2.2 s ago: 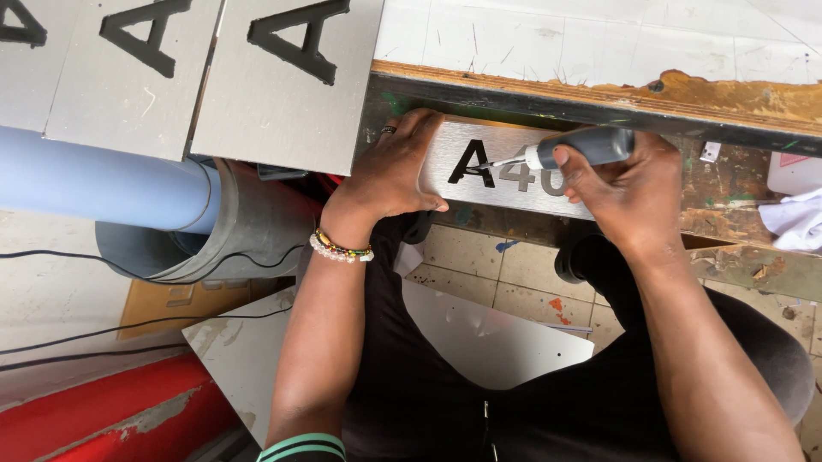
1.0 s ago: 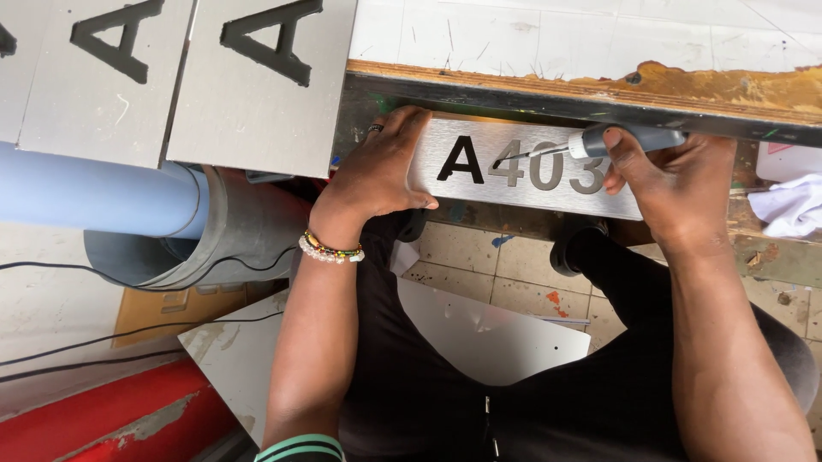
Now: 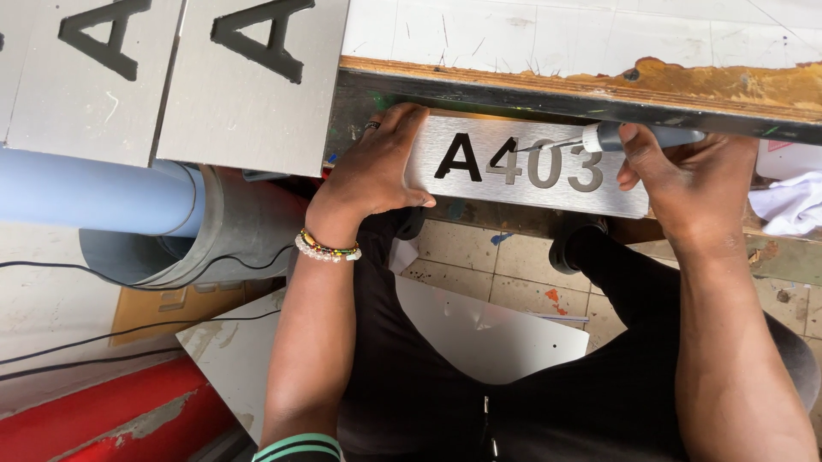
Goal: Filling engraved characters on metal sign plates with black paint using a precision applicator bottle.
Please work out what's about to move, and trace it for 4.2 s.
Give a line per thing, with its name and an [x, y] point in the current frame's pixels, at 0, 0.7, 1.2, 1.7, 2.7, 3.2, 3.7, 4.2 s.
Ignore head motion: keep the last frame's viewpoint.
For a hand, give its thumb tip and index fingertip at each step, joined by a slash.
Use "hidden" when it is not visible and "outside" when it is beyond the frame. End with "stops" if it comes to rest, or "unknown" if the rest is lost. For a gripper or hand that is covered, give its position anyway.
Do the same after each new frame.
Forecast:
needle-tip applicator bottle of black paint: [640, 136] [631, 147] [620, 143] [648, 147] [641, 146] [671, 142] stops
right hand: [620, 125]/[634, 190] [608, 141]/[613, 184] [595, 137]/[595, 163] [628, 139]/[631, 190] [619, 139]/[630, 176] [657, 129]/[653, 170] [656, 130]/[651, 182] [666, 125]/[664, 158]

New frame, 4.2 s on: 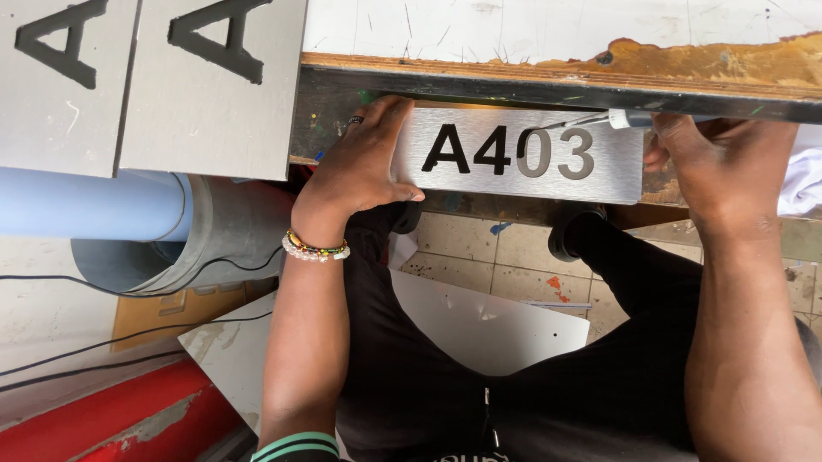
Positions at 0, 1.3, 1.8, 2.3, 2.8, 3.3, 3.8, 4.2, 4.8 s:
needle-tip applicator bottle of black paint: [661, 119] [689, 143] [662, 139] [657, 129] [668, 143] [719, 133] [714, 140] [731, 144] [734, 137]
right hand: [656, 107]/[655, 142] [666, 133]/[666, 149] [633, 129]/[641, 180] [634, 116]/[638, 172] [642, 137]/[644, 177] [711, 112]/[707, 165] [695, 124]/[698, 178] [711, 132]/[707, 155] [730, 122]/[721, 172]

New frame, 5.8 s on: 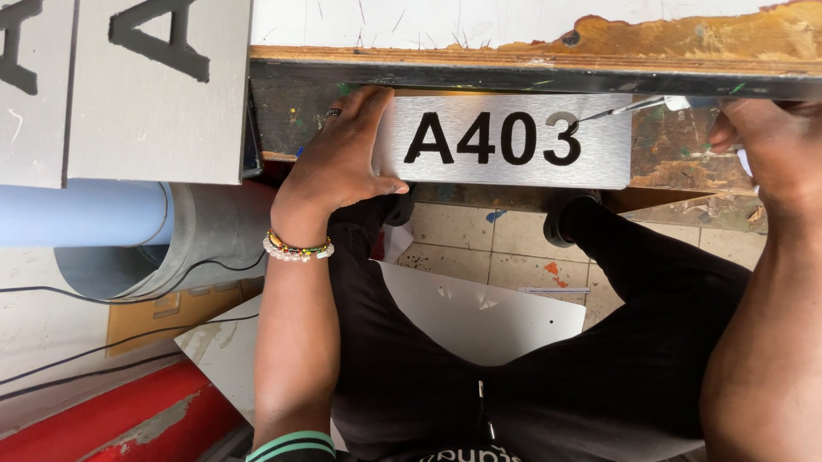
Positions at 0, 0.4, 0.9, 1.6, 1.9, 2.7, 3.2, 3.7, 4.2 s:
needle-tip applicator bottle of black paint: [700, 103] [677, 98] [663, 101] [689, 101] [708, 101] [734, 115] [746, 101] [757, 98] [635, 177]
metal sign plate A403: [501, 139] [501, 139] [503, 139] [502, 139] [501, 139] [476, 146] [412, 226] [390, 276] [417, 271]
left hand: [405, 194]/[393, 96] [405, 194]/[392, 93] [406, 194]/[393, 94] [406, 194]/[391, 94] [419, 195]/[401, 88] [400, 227]/[369, 117] [346, 369]/[271, 268] outside/[131, 428] outside
right hand: [726, 86]/[713, 130] [703, 74]/[692, 106] [684, 83]/[678, 115] [709, 79]/[704, 123] [744, 108]/[725, 130] [735, 125]/[718, 133] [762, 94]/[723, 111] [758, 93]/[752, 133] [634, 200]/[622, 137]

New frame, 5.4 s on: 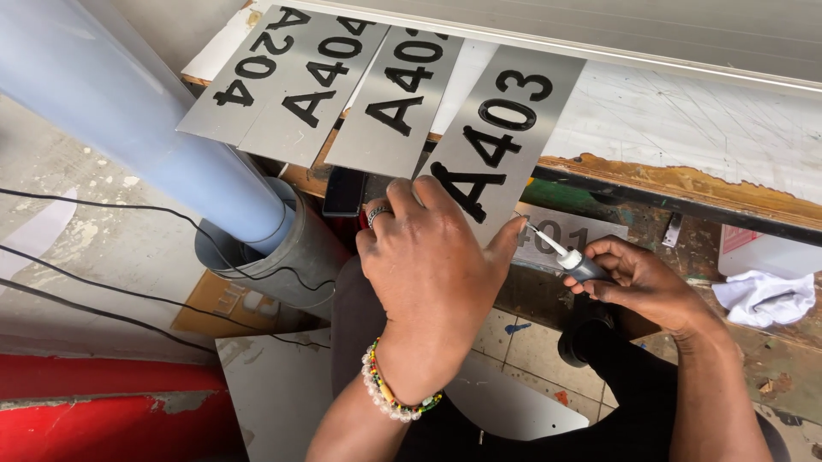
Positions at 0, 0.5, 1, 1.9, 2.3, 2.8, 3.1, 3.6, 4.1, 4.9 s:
needle-tip applicator bottle of black paint: [584, 268] [591, 266] [591, 264] [624, 253] [632, 238] [605, 229] [608, 231] [621, 233] [625, 233] [617, 219]
metal sign plate A403: [495, 144] [492, 154] [479, 125] [473, 117] stops
left hand: [527, 222]/[425, 208] [500, 284]/[441, 218] [501, 222]/[451, 208] [504, 261]/[495, 245] [463, 252]/[436, 242] [464, 251]/[426, 229] stops
right hand: [587, 292]/[579, 263] [591, 292]/[586, 261] [590, 287]/[587, 259] [629, 274]/[620, 249] [625, 244]/[623, 233] [598, 232]/[597, 230] [600, 233]/[600, 231] [611, 235]/[613, 236] [614, 235]/[616, 235] [608, 215]/[617, 237]

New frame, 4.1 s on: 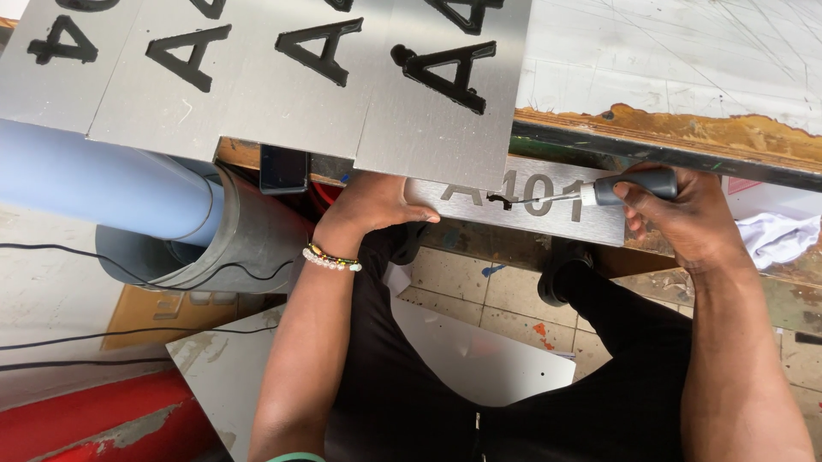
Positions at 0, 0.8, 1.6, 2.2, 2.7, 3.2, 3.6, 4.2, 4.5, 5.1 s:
needle-tip applicator bottle of black paint: [629, 187] [621, 172] [614, 175] [628, 173] [630, 187] [632, 186] [612, 183] [586, 176] [579, 167] [564, 165]
left hand: [443, 224]/[392, 204] [443, 224]/[392, 207] [444, 222]/[409, 221] [445, 222]/[393, 215] [443, 222]/[389, 208] [443, 221]/[388, 204] stops
right hand: [617, 190]/[618, 190] [610, 166]/[621, 193] [602, 177]/[601, 184] [616, 169]/[632, 202] [617, 192]/[615, 191] [619, 191]/[619, 193] [600, 189]/[599, 192] [574, 177]/[576, 181] [567, 164]/[573, 186] [548, 164]/[550, 174]

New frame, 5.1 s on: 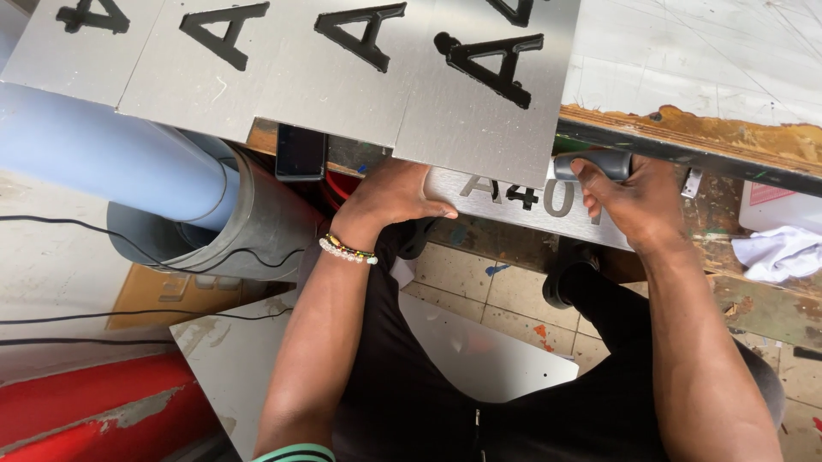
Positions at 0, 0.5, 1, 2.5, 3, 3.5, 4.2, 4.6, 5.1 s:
needle-tip applicator bottle of black paint: [591, 166] [581, 179] [585, 181] [616, 195] [603, 184] [600, 174] [594, 168] [587, 174] [584, 176]
right hand: [574, 164]/[575, 175] [561, 182]/[570, 177] [570, 183]/[578, 179] [602, 196]/[612, 190] [590, 184]/[599, 179] [587, 174]/[589, 181] [580, 167]/[582, 177] [573, 176]/[576, 172] [569, 177]/[577, 172]

